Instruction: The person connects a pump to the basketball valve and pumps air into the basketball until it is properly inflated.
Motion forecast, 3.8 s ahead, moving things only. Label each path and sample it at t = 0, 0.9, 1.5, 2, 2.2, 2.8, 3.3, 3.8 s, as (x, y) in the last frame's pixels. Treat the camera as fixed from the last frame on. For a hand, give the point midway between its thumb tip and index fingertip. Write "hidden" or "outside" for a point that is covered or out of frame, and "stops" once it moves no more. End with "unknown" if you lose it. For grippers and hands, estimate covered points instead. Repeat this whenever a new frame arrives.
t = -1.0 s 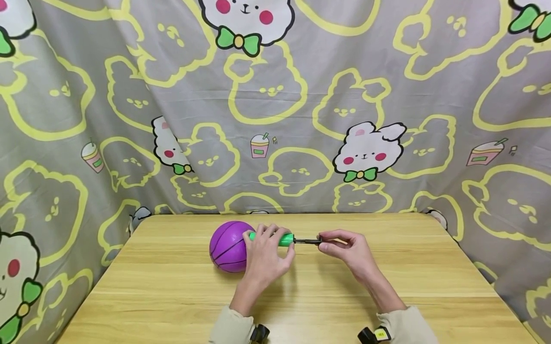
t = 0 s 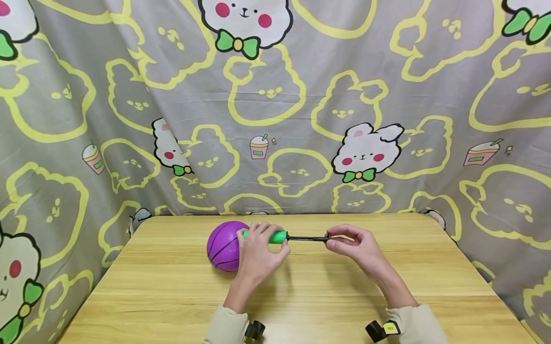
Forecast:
green and black hand pump: (281, 237) (281, 237) (291, 243) (289, 240) (283, 238) (279, 235) (283, 238) (291, 243)
left hand: (286, 239) (286, 239) (298, 244) (295, 243) (288, 239) (284, 237) (289, 239) (298, 244)
right hand: (331, 240) (333, 240) (316, 246) (318, 243) (327, 240) (337, 237) (326, 241) (312, 245)

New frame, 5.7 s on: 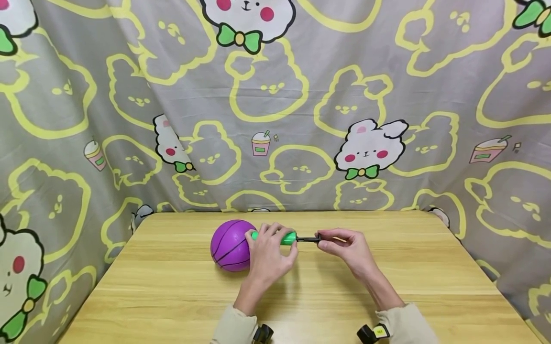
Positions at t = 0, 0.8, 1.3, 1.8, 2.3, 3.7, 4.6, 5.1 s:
right hand: (322, 241) (331, 238) (339, 236) (332, 238) (315, 244) (337, 235) (314, 243) (329, 236)

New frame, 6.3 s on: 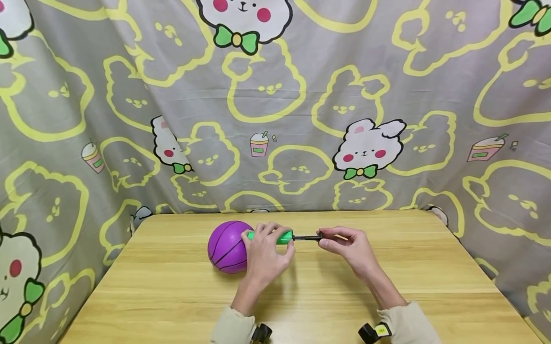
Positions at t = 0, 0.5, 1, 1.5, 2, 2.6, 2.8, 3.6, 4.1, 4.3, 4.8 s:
right hand: (323, 240) (312, 243) (331, 236) (334, 236) (325, 239) (313, 244) (317, 241) (336, 235) (329, 237) (322, 239) (315, 242)

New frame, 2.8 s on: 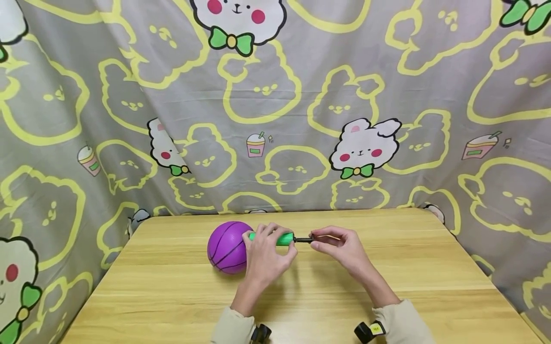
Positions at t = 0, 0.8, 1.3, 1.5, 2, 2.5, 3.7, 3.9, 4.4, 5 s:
green and black hand pump: (287, 239) (277, 234) (278, 236) (283, 237) (290, 239) (276, 233) (286, 239) (290, 241) (286, 239) (277, 234)
left hand: (293, 240) (282, 234) (285, 236) (289, 238) (299, 241) (282, 234) (293, 240) (297, 242) (293, 240) (282, 235)
right hand: (314, 241) (333, 234) (326, 237) (319, 239) (312, 241) (332, 234) (322, 240) (314, 244) (318, 241) (335, 235)

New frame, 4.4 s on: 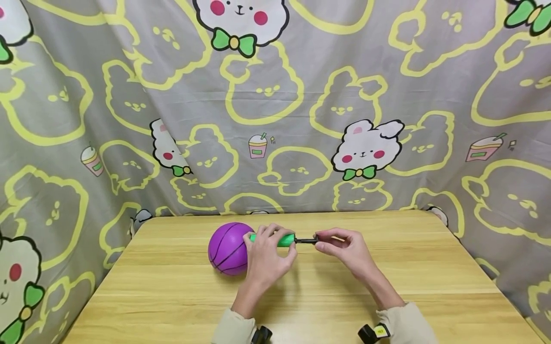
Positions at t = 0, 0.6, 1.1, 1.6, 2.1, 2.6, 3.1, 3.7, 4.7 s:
green and black hand pump: (288, 240) (279, 235) (279, 235) (285, 239) (292, 242) (278, 236) (279, 236) (285, 239) (277, 235)
left hand: (294, 241) (284, 236) (284, 236) (291, 240) (299, 243) (284, 237) (284, 236) (292, 240) (282, 235)
right hand: (319, 243) (337, 237) (334, 236) (321, 242) (313, 244) (333, 238) (336, 237) (322, 241) (334, 236)

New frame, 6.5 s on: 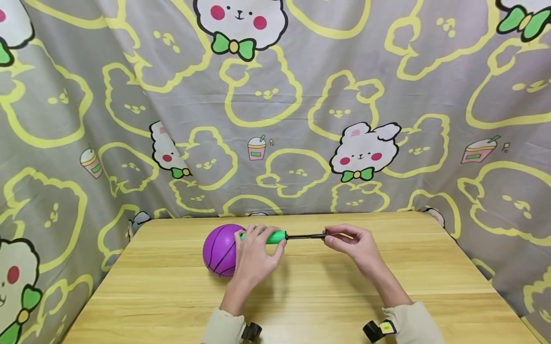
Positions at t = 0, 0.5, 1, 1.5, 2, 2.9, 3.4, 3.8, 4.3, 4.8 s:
green and black hand pump: (279, 237) (279, 235) (281, 237) (289, 242) (282, 238) (277, 235) (285, 240) (289, 243) (279, 238) (276, 235)
left hand: (284, 238) (282, 237) (285, 238) (295, 243) (286, 238) (281, 236) (290, 240) (294, 242) (282, 236) (278, 236)
right hand: (329, 237) (336, 235) (326, 239) (311, 244) (325, 238) (331, 237) (316, 243) (309, 245) (328, 238) (332, 237)

